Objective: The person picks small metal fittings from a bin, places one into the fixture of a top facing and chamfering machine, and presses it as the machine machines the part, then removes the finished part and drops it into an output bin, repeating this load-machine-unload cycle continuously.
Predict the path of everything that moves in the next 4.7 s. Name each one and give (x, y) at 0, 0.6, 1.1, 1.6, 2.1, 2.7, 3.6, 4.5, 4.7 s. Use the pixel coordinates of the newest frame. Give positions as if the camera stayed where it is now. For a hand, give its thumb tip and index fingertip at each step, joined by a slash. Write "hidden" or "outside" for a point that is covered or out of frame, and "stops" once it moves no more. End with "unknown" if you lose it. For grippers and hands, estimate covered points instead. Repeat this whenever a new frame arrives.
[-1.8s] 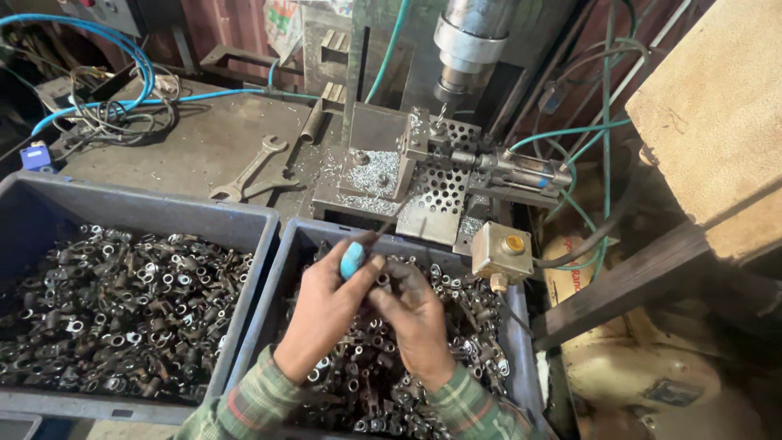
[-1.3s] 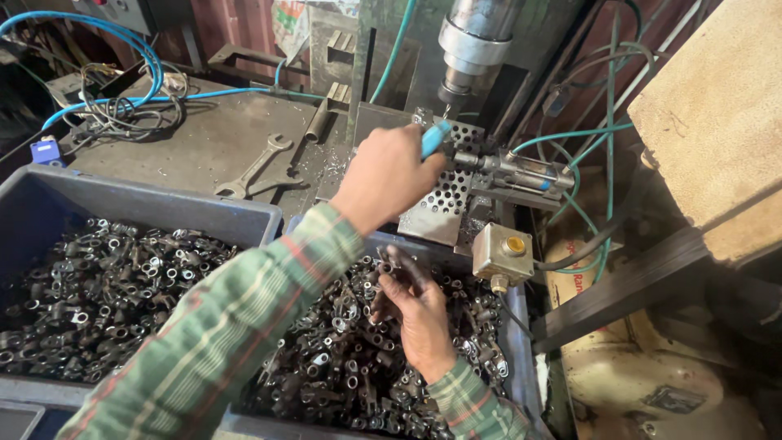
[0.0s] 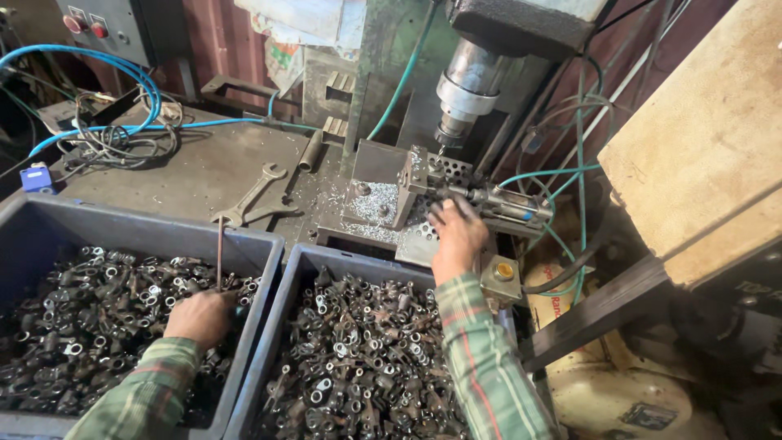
blue-handled screwdriver: (219, 279) (216, 275) (215, 276) (196, 264) (280, 238) (340, 251) (327, 244) (345, 251) (345, 252)
small metal fitting: hidden hidden hidden hidden (334, 241) (380, 290) (379, 303) stops
left hand: (223, 309)/(239, 299) (220, 296)/(233, 284) (226, 306)/(241, 282) (235, 289)/(217, 267) (315, 244)/(308, 242) (369, 283)/(366, 277) (352, 266)/(321, 227) (359, 274)/(351, 239) (358, 270)/(354, 240)
right hand: (447, 201)/(448, 193) (437, 188)/(436, 185) (490, 275)/(508, 275) (454, 275)/(473, 265) (368, 294)/(385, 249) (390, 293)/(381, 275) (370, 315)/(374, 299) stops

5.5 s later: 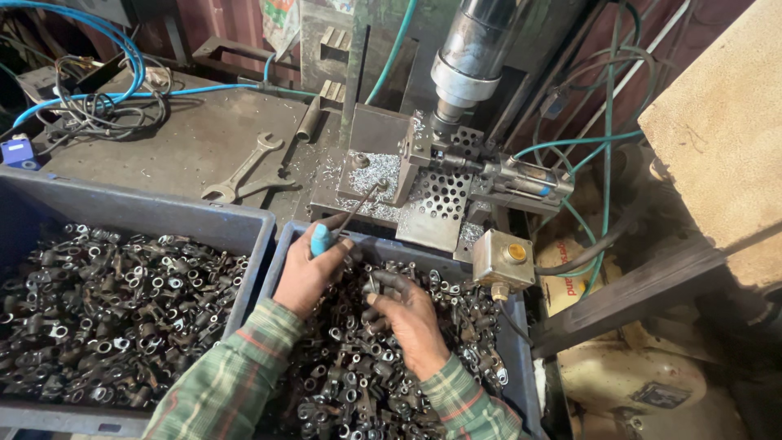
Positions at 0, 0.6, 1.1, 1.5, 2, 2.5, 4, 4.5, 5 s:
blue-handled screwdriver: (340, 225) (395, 157) (463, 150) (460, 139) (290, 173) (201, 243) (213, 261) (212, 256) (189, 220)
small metal fitting: (445, 158) (445, 158) (458, 165) (455, 163) (314, 160) hidden hidden hidden hidden
small metal fitting: (373, 287) (370, 283) (374, 281) (375, 279) (390, 262) (453, 190) (449, 159) stops
left hand: (347, 244)/(347, 221) (394, 178)/(376, 170) (441, 168)/(432, 164) (441, 157)/(433, 153) (312, 192)/(320, 166) (215, 275)/(219, 252) (215, 292)/(218, 294) (217, 296)/(227, 285) (245, 236)/(243, 230)
right hand: (372, 300)/(374, 275) (372, 297)/(370, 279) (374, 298)/(373, 276) (378, 292)/(375, 274) (394, 279)/(395, 255) (459, 187)/(461, 181) (482, 240)/(501, 233) (382, 296)/(393, 275) (376, 294)/(386, 266)

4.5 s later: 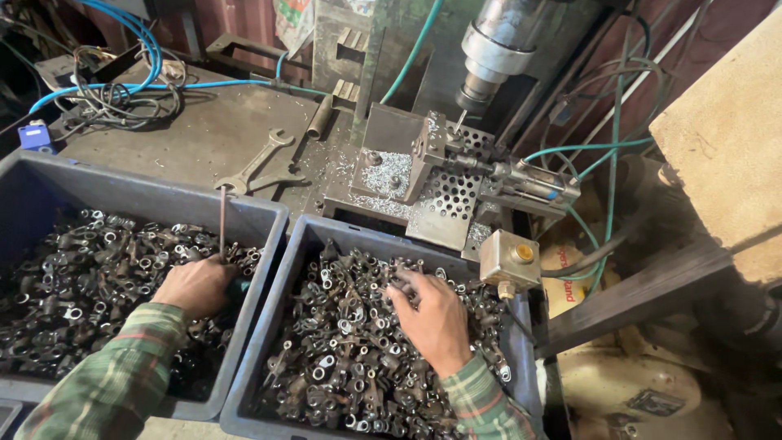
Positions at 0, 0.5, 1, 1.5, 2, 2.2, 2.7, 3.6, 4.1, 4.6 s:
blue-handled screwdriver: (222, 247) (207, 210) (346, 223) (376, 247) (360, 234) (355, 232) (362, 233) (360, 230) (341, 223) (436, 147)
small metal fitting: hidden (273, 230) (399, 262) (407, 275) (416, 273) (415, 272) (411, 272) (403, 270) stops
left hand: (226, 287)/(235, 277) (259, 228)/(257, 222) (385, 275)/(384, 253) (384, 305)/(396, 281) (383, 271)/(354, 205) (374, 265)/(354, 207) (372, 263)/(365, 214) (368, 258)/(365, 214) (359, 234)/(357, 209) (456, 157)/(428, 165)
right hand: (390, 291)/(401, 272) (384, 289)/(395, 262) (414, 276)/(406, 253) (419, 276)/(419, 270) (417, 282)/(415, 271) (420, 281)/(415, 273) (419, 280)/(412, 263) (415, 278)/(407, 260) (405, 287)/(406, 266) (405, 282)/(401, 268)

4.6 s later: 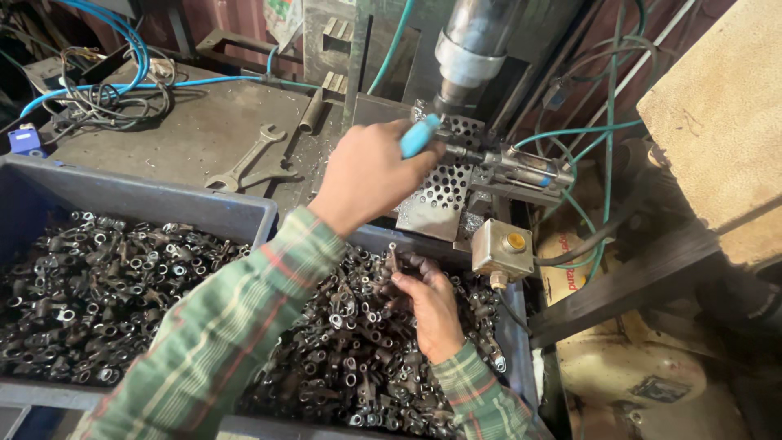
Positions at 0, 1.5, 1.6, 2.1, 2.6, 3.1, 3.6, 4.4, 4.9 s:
blue-handled screwdriver: (419, 134) (226, 218) (228, 227) (225, 238) (229, 239) (228, 238) (225, 237) (237, 216) (337, 199)
small metal fitting: (393, 260) (420, 232) (436, 206) (451, 146) stops
small metal fitting: hidden hidden hidden hidden hidden hidden hidden (267, 212) (392, 236)
left hand: (439, 145)/(413, 154) (232, 253)/(225, 238) (234, 265)/(237, 244) (249, 279)/(248, 267) (249, 280)/(247, 266) (253, 276)/(246, 264) (245, 276)/(248, 252) (273, 222)/(260, 214) (384, 245)/(380, 233)
right hand: (398, 274)/(393, 260) (431, 240)/(428, 226) (445, 211)/(444, 199) (458, 139)/(461, 134) (461, 143)/(463, 139) (456, 152)/(453, 151) (498, 234)/(517, 219) (482, 235)/(500, 229) (381, 267)/(398, 226)

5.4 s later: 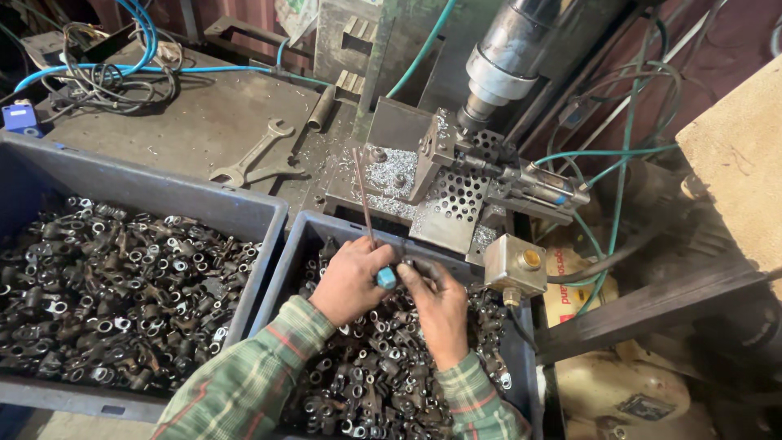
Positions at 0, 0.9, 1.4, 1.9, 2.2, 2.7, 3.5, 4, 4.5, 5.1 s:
left hand: (392, 279)/(393, 260) (392, 281)/(387, 267) stops

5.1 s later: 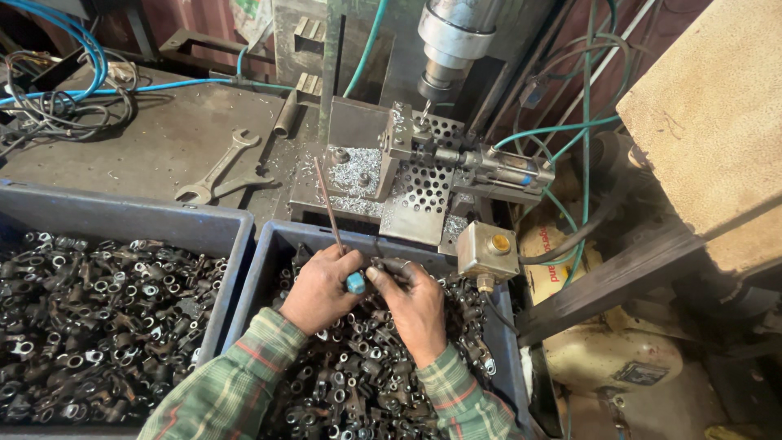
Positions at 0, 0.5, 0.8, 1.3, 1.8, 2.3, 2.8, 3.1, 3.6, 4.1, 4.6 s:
blue-handled screwdriver: (336, 236) (335, 237) (335, 238) (335, 238) (335, 237) (331, 241) (305, 239) stops
small metal fitting: (378, 263) (377, 264) (377, 264) (377, 264) (376, 264) (372, 271) (359, 273) stops
left hand: (367, 285)/(358, 268) (369, 286)/(359, 268) (369, 286)/(357, 270) (367, 287)/(360, 268) (366, 286)/(360, 268) (358, 291)/(363, 265) (338, 296)/(334, 267) stops
right hand: (373, 274)/(379, 266) (373, 275)/(379, 265) (372, 274)/(379, 265) (372, 274)/(378, 266) (373, 275)/(378, 266) (369, 275)/(372, 263) (360, 277)/(371, 267) (355, 280)/(367, 272) stops

